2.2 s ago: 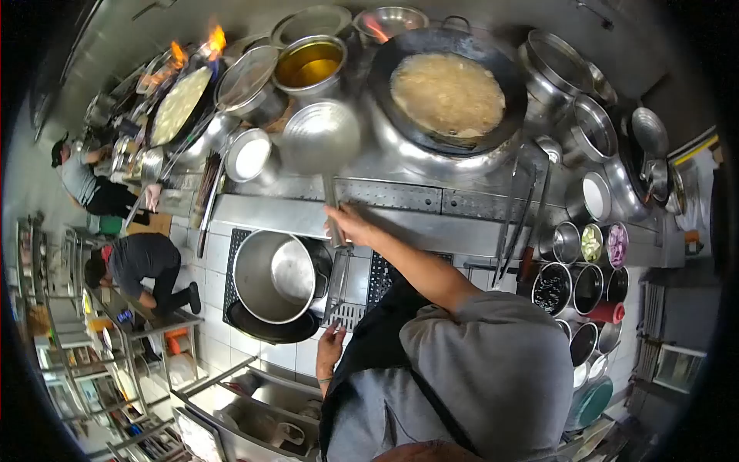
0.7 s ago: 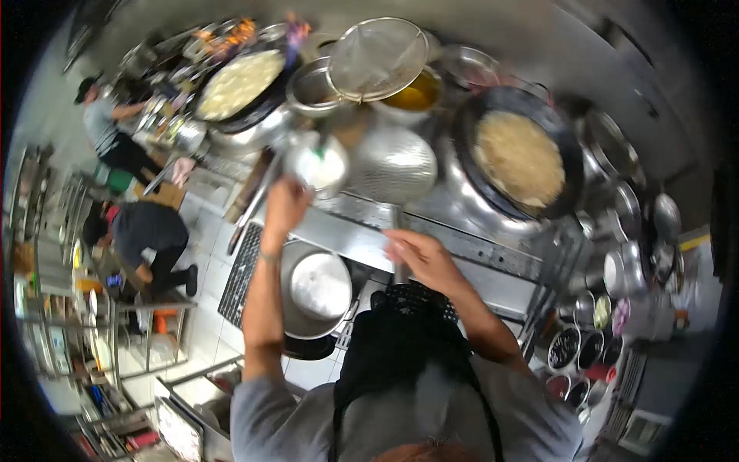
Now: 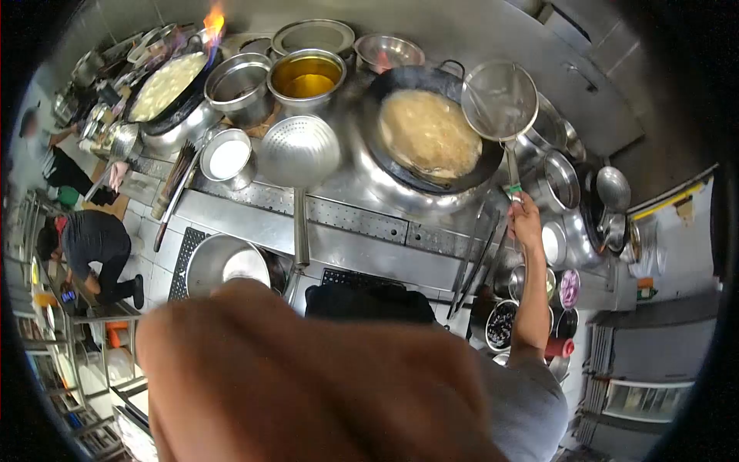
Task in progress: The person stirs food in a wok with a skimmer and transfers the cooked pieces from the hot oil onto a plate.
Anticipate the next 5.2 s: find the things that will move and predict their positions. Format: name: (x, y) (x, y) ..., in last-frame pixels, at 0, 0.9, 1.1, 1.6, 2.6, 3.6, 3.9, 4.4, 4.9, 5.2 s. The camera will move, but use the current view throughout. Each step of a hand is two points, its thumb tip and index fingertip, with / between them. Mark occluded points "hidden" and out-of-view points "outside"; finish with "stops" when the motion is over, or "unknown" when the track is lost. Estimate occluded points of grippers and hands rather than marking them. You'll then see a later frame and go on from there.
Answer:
wire mesh skimmer with green-banded handle: (500, 102) (454, 135) (448, 146) (436, 138) (472, 123) (494, 97) (481, 96) (493, 100) (472, 134) (463, 135)
left hand: (426, 371)/(427, 364) (330, 407)/(335, 385) outside/(272, 456) (172, 229)/(177, 183) (307, 240)/(315, 229) (441, 196)/(442, 187) (412, 240)/(418, 228) (378, 250)/(384, 241) (402, 238)/(408, 231) (438, 205)/(443, 196)
right hand: (514, 203)/(514, 192) (501, 198)/(495, 196) (501, 204)/(490, 197) (488, 212)/(480, 206) (501, 201)/(498, 195) (503, 204)/(503, 188) (493, 197)/(494, 179) (502, 198)/(502, 185) (503, 210)/(498, 205) (497, 206)/(494, 203)

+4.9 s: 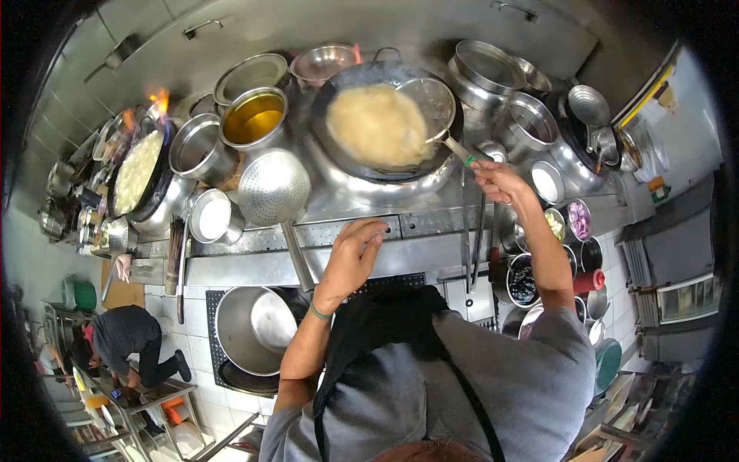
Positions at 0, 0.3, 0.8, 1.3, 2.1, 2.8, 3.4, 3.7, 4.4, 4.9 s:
wire mesh skimmer with green-banded handle: (423, 110) (416, 114) (426, 89) (422, 88) (402, 70) (388, 112) (318, 160) (269, 172) (178, 158) (88, 158)
left hand: (379, 238)/(383, 229) (406, 193)/(407, 183) (412, 173)/(404, 173) (401, 193)/(399, 172) (316, 362)/(314, 358) (290, 438)/(288, 432) outside (196, 448)/(197, 443) (214, 435)/(216, 432) (155, 387)/(157, 385)
right hand: (478, 171)/(471, 168) (471, 170)/(467, 168) (478, 166)/(472, 157) (469, 176)/(463, 161) (453, 158)/(442, 147) (418, 199)/(407, 180) (338, 202)/(344, 208) (298, 235)/(290, 228) (205, 206)/(200, 209) (108, 200)/(109, 196)

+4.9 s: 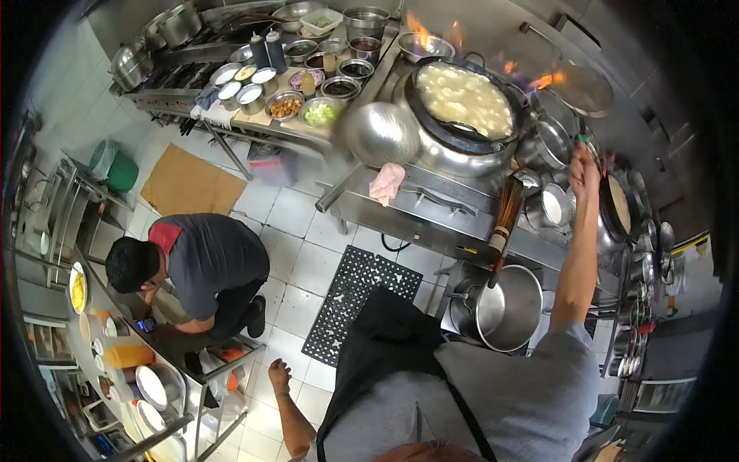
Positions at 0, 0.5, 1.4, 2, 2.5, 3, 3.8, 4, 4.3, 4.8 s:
wire mesh skimmer with green-banded handle: (582, 90) outside (497, 30) (500, 96) (482, 107) (498, 98) (487, 69) (465, 76) (473, 71) (522, 81)
left hand: (282, 362)/(282, 358) (306, 340)/(305, 344) (284, 279)/(286, 281) (276, 273)/(279, 275) (313, 299)/(315, 297) (322, 295)/(325, 295) (317, 288)/(320, 288) (316, 286)/(320, 286) (316, 275)/(319, 275) (323, 292)/(325, 292)
right hand: (583, 148)/(580, 144) (469, 35)/(470, 32) (520, 108)/(519, 106) (519, 153)/(517, 154) (508, 150)/(502, 148) (519, 157)/(517, 154) (523, 150)/(521, 137) (508, 160)/(507, 148) (511, 158)/(509, 146) (545, 147)/(544, 140)

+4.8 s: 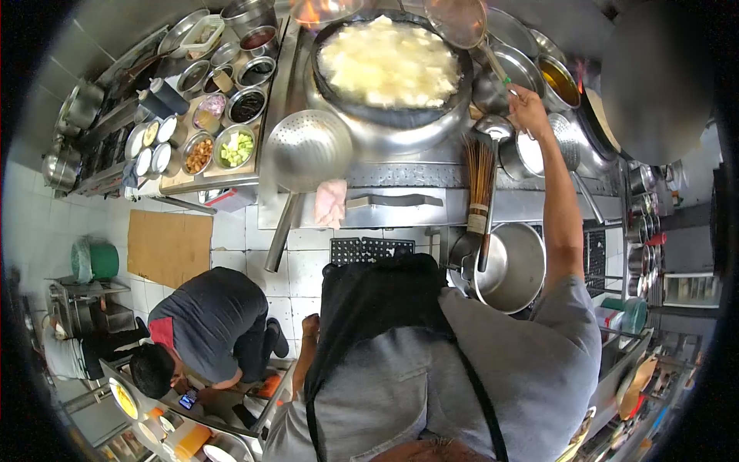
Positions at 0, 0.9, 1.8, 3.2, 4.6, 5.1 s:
wire mesh skimmer with green-banded handle: (456, 18) (437, 12) (419, 61) (416, 23) (453, 45) (414, 80)
left hand: (319, 313)/(321, 311) (335, 319)/(334, 317) unknown
right hand: (509, 97)/(505, 86) (533, 83)/(526, 72) (478, 107)/(470, 108) (479, 122)/(472, 109) (468, 144)/(470, 127) (432, 142)/(431, 139)

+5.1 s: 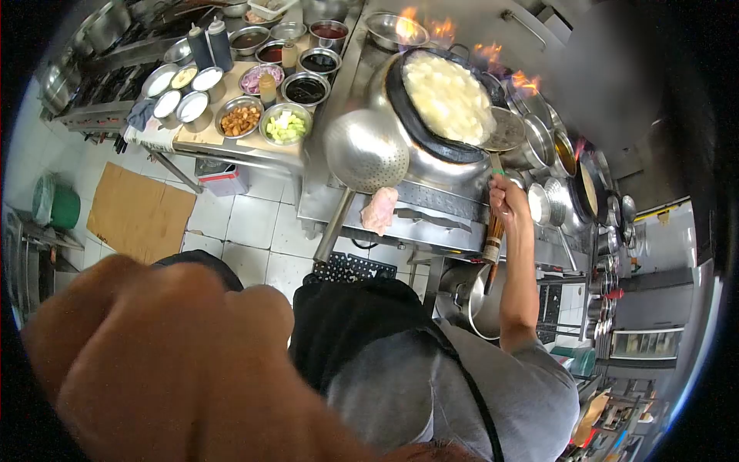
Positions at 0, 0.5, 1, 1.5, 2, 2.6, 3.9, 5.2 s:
wire mesh skimmer with green-banded handle: (499, 129) (464, 122) (471, 105) (493, 99) (485, 77) (519, 111) (469, 108) (531, 87)
right hand: (498, 179)/(498, 177) (500, 172)/(495, 165) (498, 175)/(495, 165) (501, 178)/(499, 163) (495, 180)/(497, 159) (518, 184)/(516, 171) (504, 175)/(498, 162) (530, 173)/(531, 158)

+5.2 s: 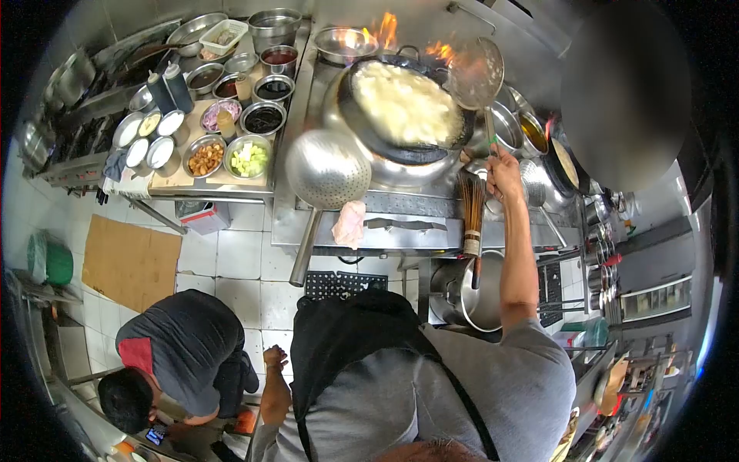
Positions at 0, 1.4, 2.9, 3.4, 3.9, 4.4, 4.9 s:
wire mesh skimmer with green-banded handle: (477, 73) hidden (456, 94) (455, 79) (446, 46) (338, 29) (388, 24)
left hand: (278, 345)/(279, 348) (265, 349)/(274, 352) (340, 355)/(344, 357) (316, 295)/(318, 296) (306, 302)/(308, 305) (295, 313)/(299, 317) (289, 314)/(294, 315)
right hand: (491, 160)/(490, 145) (390, 179)/(386, 159) (484, 154)/(476, 147) (490, 162)/(484, 151) (489, 122)/(482, 114) (376, 47)/(375, 47) (441, 105)/(437, 94)

